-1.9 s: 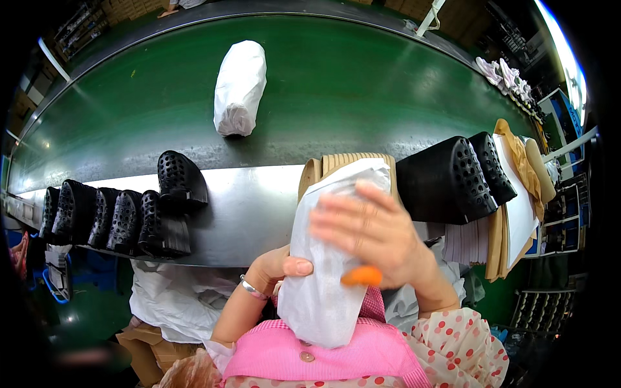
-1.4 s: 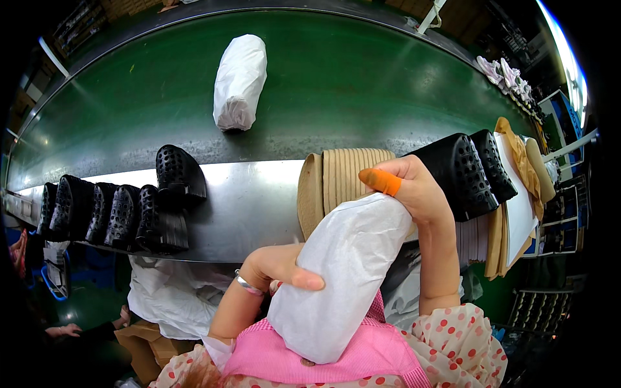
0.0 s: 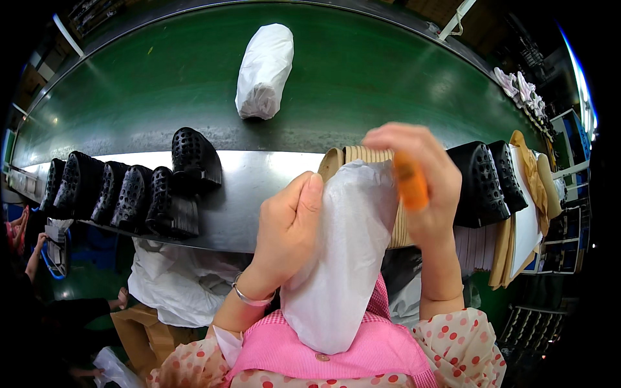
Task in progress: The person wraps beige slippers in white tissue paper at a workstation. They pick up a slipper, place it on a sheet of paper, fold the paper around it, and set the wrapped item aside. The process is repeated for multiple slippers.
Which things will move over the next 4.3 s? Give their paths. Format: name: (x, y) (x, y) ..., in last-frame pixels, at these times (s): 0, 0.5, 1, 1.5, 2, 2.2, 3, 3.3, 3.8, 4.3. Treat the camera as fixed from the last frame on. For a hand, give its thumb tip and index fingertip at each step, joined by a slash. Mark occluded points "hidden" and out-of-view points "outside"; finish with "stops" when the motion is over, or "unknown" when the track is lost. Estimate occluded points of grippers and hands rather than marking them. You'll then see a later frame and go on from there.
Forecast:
slipper form wrapped in white tissue: (338, 254) (349, 237) (338, 188) (287, 162) (288, 163) (282, 161) (276, 159) (285, 162) (272, 145) (302, 107)
left hand: (315, 185)/(320, 199) (335, 190)/(346, 179) (299, 161)/(336, 161) (246, 161)/(281, 140) (239, 164)/(271, 137) (237, 173)/(265, 143) (234, 178)/(262, 146) (249, 179)/(267, 149) (246, 152)/(269, 132) (208, 141)/(242, 114)
right hand: (386, 158)/(377, 145) (372, 123)/(375, 143) (370, 93)/(365, 90) (296, 238)/(296, 204) (309, 235)/(311, 219) (335, 235)/(319, 212) (353, 213)/(317, 182) (358, 206)/(312, 181) (344, 204)/(352, 156) (323, 140)/(331, 113)

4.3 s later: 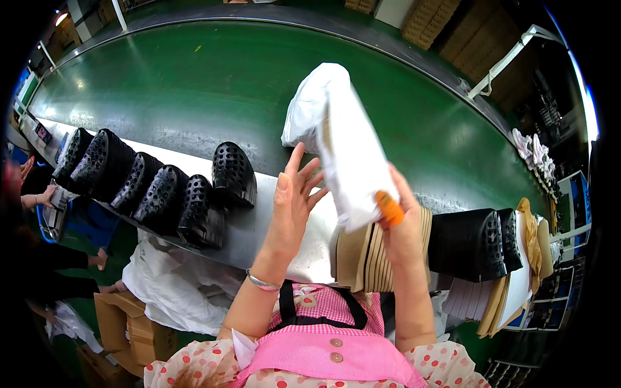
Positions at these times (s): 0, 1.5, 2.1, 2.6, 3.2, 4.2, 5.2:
slipper form wrapped in white tissue: (354, 155) (353, 125) stops
beige slipper form: hidden (354, 243) (354, 243) (349, 221) (325, 182) (213, 287) (226, 267)
white tissue paper sheet: hidden hidden hidden hidden (253, 374) (287, 249) (319, 214)
left hand: (277, 171)/(302, 149) (240, 165)/(255, 152) (361, 213)/(363, 216) (334, 211)/(334, 217) (285, 159)/(291, 154) (251, 215)/(267, 215) (193, 229)/(213, 223)
right hand: (374, 193)/(381, 168) (268, 353)/(254, 347) (415, 249)/(426, 234) (363, 251)/(374, 226) (252, 361)/(243, 357) (324, 252)/(318, 218) (402, 216)/(401, 212)

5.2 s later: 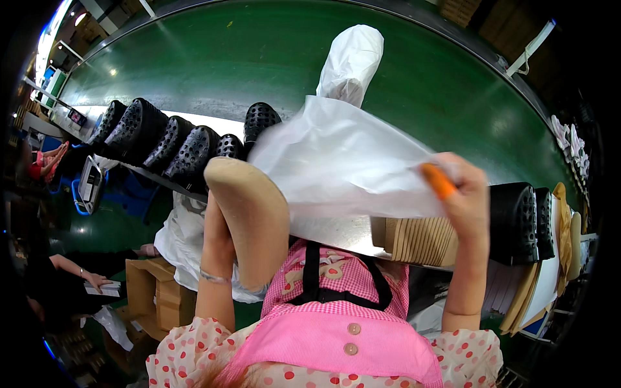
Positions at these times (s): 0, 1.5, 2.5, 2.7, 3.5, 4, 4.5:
beige slipper form: (250, 221) (387, 151) (416, 144) (419, 120) (405, 168) (348, 168) (319, 156)
white tissue paper sheet: (344, 165) (396, 236) (409, 232) (394, 215) (401, 207) (377, 196) (352, 180)
left hand: (220, 181)/(242, 176) (342, 187)/(364, 176) (302, 122)/(305, 128) (358, 189)/(344, 167) (359, 173)/(354, 131) (313, 136)/(319, 121) (261, 119)/(289, 111)
right hand: (431, 171)/(431, 168) (431, 175)/(442, 150) (450, 145)/(445, 108) (442, 135)/(440, 107) (424, 120)/(414, 104) (399, 114)/(377, 99) (430, 152)/(423, 152)

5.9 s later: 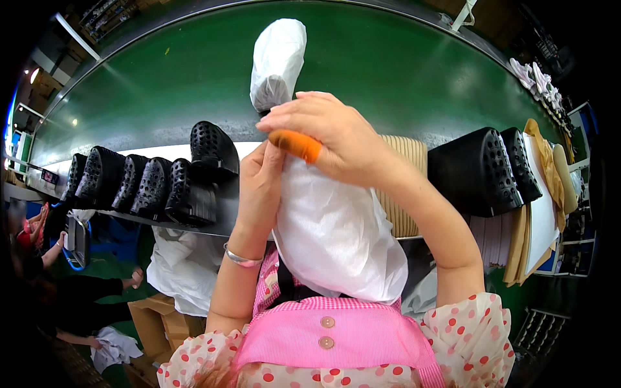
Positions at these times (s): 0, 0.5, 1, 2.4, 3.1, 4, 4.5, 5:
beige slipper form: (325, 199) (301, 153) (289, 162) (291, 153) (289, 157) (275, 134) (270, 134) (271, 141)
white tissue paper sheet: (332, 218) (306, 171) (296, 180) (296, 167) (293, 170) (281, 142) (271, 137) (271, 141)
left hand: (276, 139)/(299, 138) (253, 109)/(280, 112) (231, 107)/(261, 112) (272, 152)/(273, 149) (258, 140)/(268, 140) (264, 164)/(282, 142) (243, 129)/(263, 114) (239, 129)/(266, 116)
right hand: (284, 146)/(272, 128) (285, 149)/(320, 71) (298, 206)/(320, 138) (319, 202)/(342, 148) (340, 170)/(308, 165) (336, 196)/(323, 166) (317, 204)/(315, 194) (325, 193)/(320, 168)

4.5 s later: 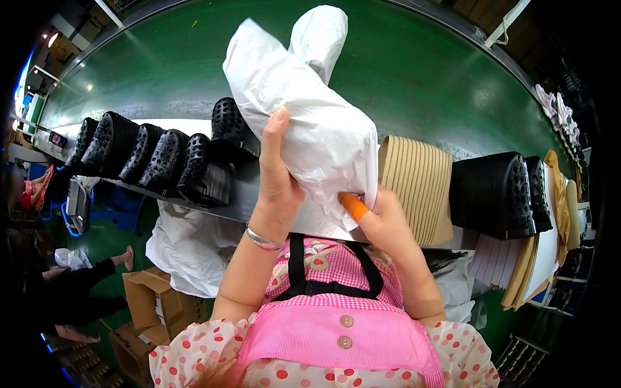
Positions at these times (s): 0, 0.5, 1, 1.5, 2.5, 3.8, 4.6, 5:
beige slipper form: (306, 121) (306, 128) (302, 129) (290, 123) (280, 149) (343, 220) (345, 242) (343, 234)
white tissue paper sheet: (306, 124) (306, 128) (302, 129) (290, 123) (280, 149) (345, 215) (345, 242) (343, 234)
left hand: (280, 111)/(300, 99) (272, 111)/(301, 101) (267, 115)/(299, 101) (259, 123)/(291, 101) (257, 154)/(298, 139) (302, 217)/(326, 215) (357, 180)/(353, 174) (310, 193)/(325, 202)
right hand: (342, 201)/(341, 190) (353, 191)/(356, 165) (334, 194)/(338, 170) (329, 198)/(330, 174) (330, 227)/(330, 186) (369, 213)/(375, 183) (368, 175)/(368, 182) (363, 172)/(368, 185)

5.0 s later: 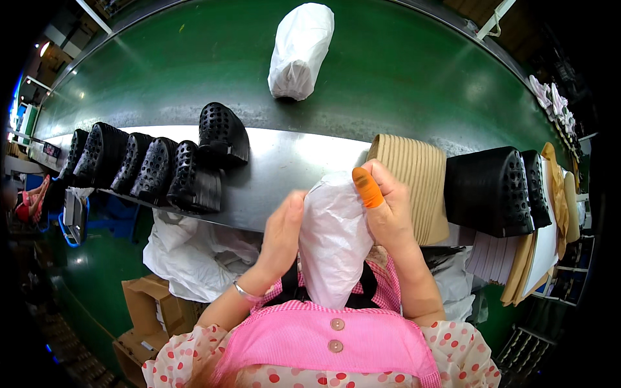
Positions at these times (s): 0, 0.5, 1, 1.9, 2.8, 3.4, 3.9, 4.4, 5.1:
beige slipper form: (335, 238) (354, 186) (309, 148) (312, 35) (308, 47) stops
white tissue paper sheet: (335, 238) (354, 186) (309, 148) (312, 35) (308, 47) stops
beige slipper form: hidden hidden hidden (383, 181) (373, 187) (324, 200) (356, 226) (362, 218) hidden
white tissue paper sheet: hidden hidden hidden (551, 227) (551, 227) (551, 227) (551, 227) (553, 234) (339, 190)
left hand: (299, 197)/(316, 206) (333, 250)/(303, 180) (246, 161)/(305, 154) (318, 51)/(299, 33) (370, 165)/(377, 168) (273, 178)/(290, 171) (323, 185)/(345, 187) (319, 180)/(338, 177) (313, 168)/(323, 152)
right hand: (352, 175)/(358, 188) (415, 115)/(392, 126) (414, 112)/(382, 113) (407, 196)/(403, 185) (382, 174)/(380, 157) (406, 188)/(407, 169) (540, 231)/(544, 230) (566, 228)/(564, 225) (321, 270)/(325, 263)

